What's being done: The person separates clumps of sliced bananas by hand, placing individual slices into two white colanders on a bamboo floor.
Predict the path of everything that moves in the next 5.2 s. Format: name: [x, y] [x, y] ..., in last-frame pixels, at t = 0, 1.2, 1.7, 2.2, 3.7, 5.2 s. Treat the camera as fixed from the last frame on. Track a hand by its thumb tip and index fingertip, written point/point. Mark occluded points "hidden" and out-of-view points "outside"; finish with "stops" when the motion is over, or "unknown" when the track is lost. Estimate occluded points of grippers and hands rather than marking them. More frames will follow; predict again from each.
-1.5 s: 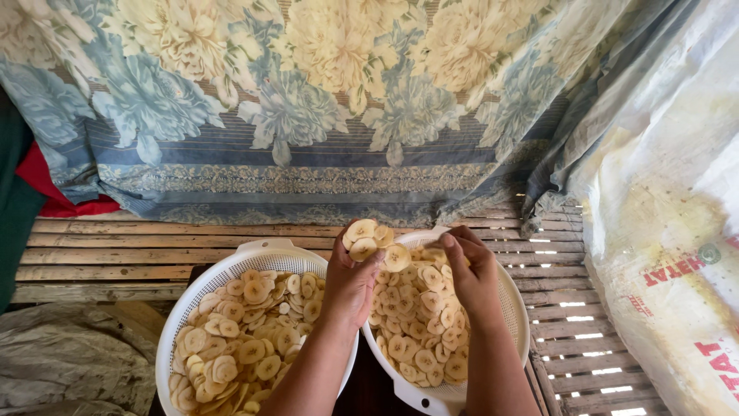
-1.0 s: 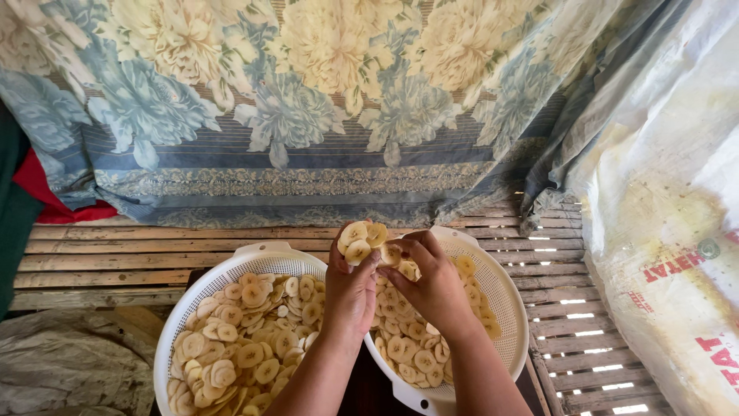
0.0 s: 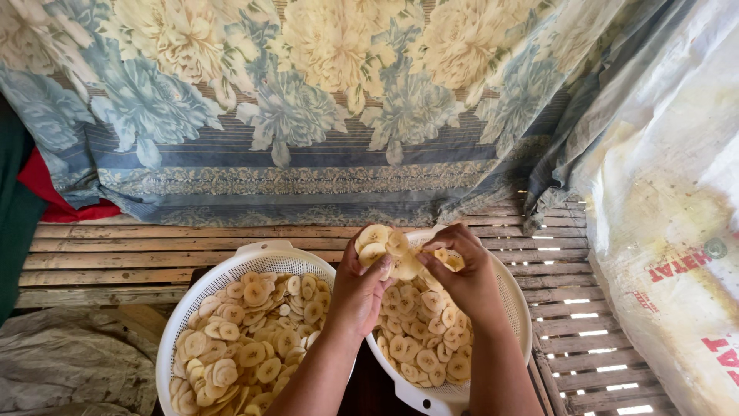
clump of banana slices: [383, 250] [396, 258] [397, 258] [401, 260] [409, 278] [408, 278]
left hand: [389, 258]/[378, 229] [390, 255]/[391, 239] [369, 248]/[396, 243] [372, 247]/[400, 245] [380, 252]/[408, 250] [392, 263]/[405, 254]
right hand: [420, 257]/[427, 249] [415, 256]/[416, 242] [411, 259]/[412, 246] [413, 271]/[412, 263] [437, 249]/[434, 252] [418, 261]/[414, 247]

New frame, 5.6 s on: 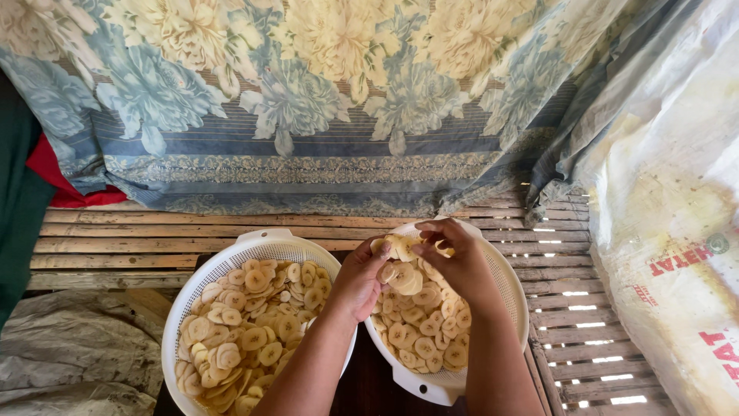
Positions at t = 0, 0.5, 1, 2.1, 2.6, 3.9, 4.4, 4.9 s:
clump of banana slices: [402, 263] [404, 268] [384, 252] [399, 248] [398, 251] [396, 239] stops
left hand: [386, 245]/[395, 242] [389, 245]/[398, 243] [363, 234]/[378, 230] [405, 263]/[407, 238] [398, 249]/[409, 245] [404, 250]/[404, 237] [406, 251]/[406, 236] [398, 247]/[396, 233]
right hand: [418, 249]/[420, 234] [415, 252]/[415, 238] [434, 247]/[431, 235] [407, 248]/[404, 228] [411, 247]/[407, 229] [415, 237]/[417, 228] [423, 234]/[424, 232] [466, 220]/[462, 232]

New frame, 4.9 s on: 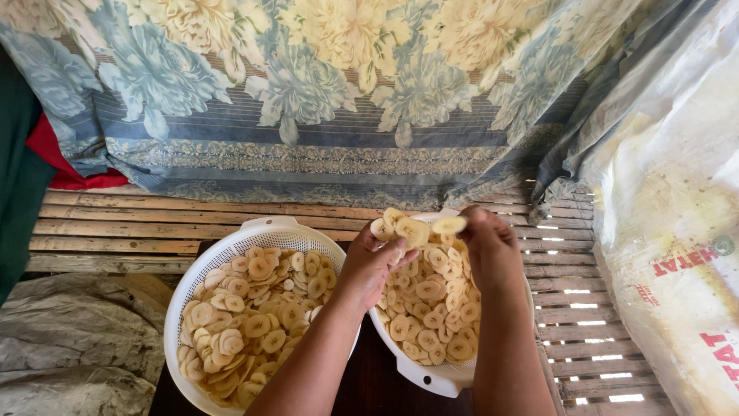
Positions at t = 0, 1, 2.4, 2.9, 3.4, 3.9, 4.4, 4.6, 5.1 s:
clump of banana slices: [400, 229] [392, 228] [402, 241] [411, 256] [410, 252] [395, 235] [397, 242] [394, 236] [403, 233]
left hand: [404, 241]/[402, 227] [403, 239]/[402, 227] [391, 227]/[406, 230] [403, 236]/[419, 243] [395, 226]/[415, 222] [390, 238]/[388, 211] [387, 238]/[388, 214] [385, 246]/[375, 208] [395, 249]/[380, 204]
right hand: [474, 216]/[469, 228] [415, 236]/[414, 229] [424, 244]/[423, 227] [419, 240]/[413, 227] [415, 238]/[418, 229] [438, 224]/[441, 230] [432, 226]/[426, 228] [408, 250]/[407, 232] [424, 248]/[420, 236]

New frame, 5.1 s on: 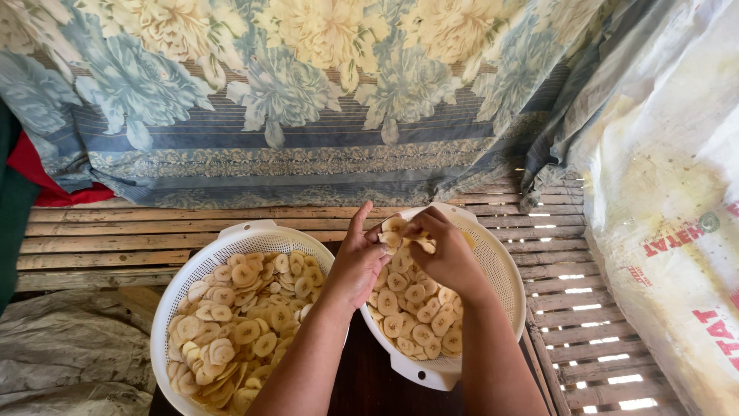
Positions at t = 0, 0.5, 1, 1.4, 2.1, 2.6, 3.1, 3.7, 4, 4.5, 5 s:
clump of banana slices: [393, 232] [392, 227] [385, 218] [405, 221] [404, 229] hidden hidden hidden hidden hidden hidden
clump of banana slices: hidden hidden hidden hidden hidden hidden hidden [278, 318] [277, 304] [309, 277] [385, 214]
left hand: [385, 248]/[369, 203] [392, 243]/[370, 199] [377, 234]/[361, 195] [398, 247]/[377, 198] [389, 234]/[379, 206] [371, 220]/[369, 206] [286, 319]/[282, 302] [273, 340]/[284, 314] [273, 319]/[280, 307] [314, 281]/[315, 273] [376, 210]/[383, 210]
right hand: [414, 246]/[409, 234] [400, 242]/[403, 226] [408, 239]/[410, 233] [407, 229]/[413, 222] [423, 232]/[424, 222] [441, 223]/[435, 237] [438, 220]/[432, 230] [432, 220]/[425, 228] [428, 222]/[421, 229] [415, 231]/[411, 231] [411, 225]/[406, 217]

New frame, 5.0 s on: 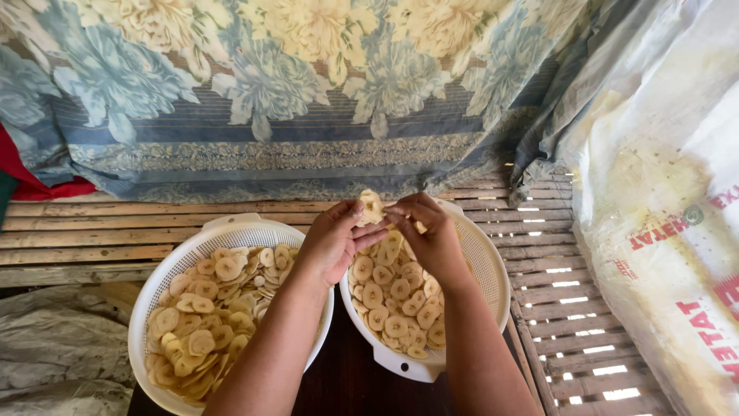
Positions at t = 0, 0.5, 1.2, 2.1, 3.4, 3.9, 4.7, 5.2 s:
clump of banana slices: [369, 209] [378, 214] [387, 214] [381, 212] [383, 206] [385, 213] [390, 219] [390, 224]
left hand: [360, 205]/[368, 205] [373, 224]/[371, 205] [383, 231]/[385, 207] [371, 218]/[385, 208] [379, 223]/[381, 200] [371, 218]/[386, 203] [384, 226]/[383, 216] [382, 226]/[385, 218]
right hand: [394, 219]/[389, 211] [391, 233]/[394, 220] [401, 215]/[400, 211] [395, 228]/[395, 216] [387, 225]/[388, 202] [427, 212]/[415, 206] [412, 225]/[409, 217] [405, 230]/[404, 218]

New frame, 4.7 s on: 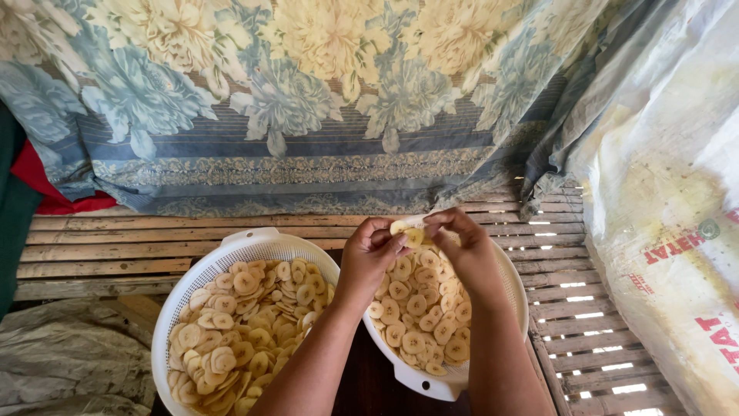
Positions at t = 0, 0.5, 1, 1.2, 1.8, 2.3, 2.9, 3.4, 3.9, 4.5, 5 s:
clump of banana slices: hidden hidden hidden hidden hidden [260, 332] [262, 334] [299, 267] [387, 233] [394, 250] [385, 229]
left hand: [402, 237]/[401, 227] [401, 237]/[404, 229] [397, 233]/[392, 227] [408, 235]/[405, 230] [291, 308]/[279, 282] [251, 361]/[272, 333] [255, 344]/[275, 317] [291, 264]/[304, 247] [385, 231]/[387, 218] [398, 250]/[396, 235] [375, 222]/[381, 217]
right hand: [431, 236]/[428, 228] [423, 241]/[422, 229] [442, 232]/[444, 223] [439, 232]/[435, 220] [454, 226]/[448, 219] [445, 226]/[439, 222] [440, 228]/[435, 222] [399, 248]/[392, 238] [432, 224]/[429, 216] [412, 237]/[413, 233] [396, 250]/[403, 228]

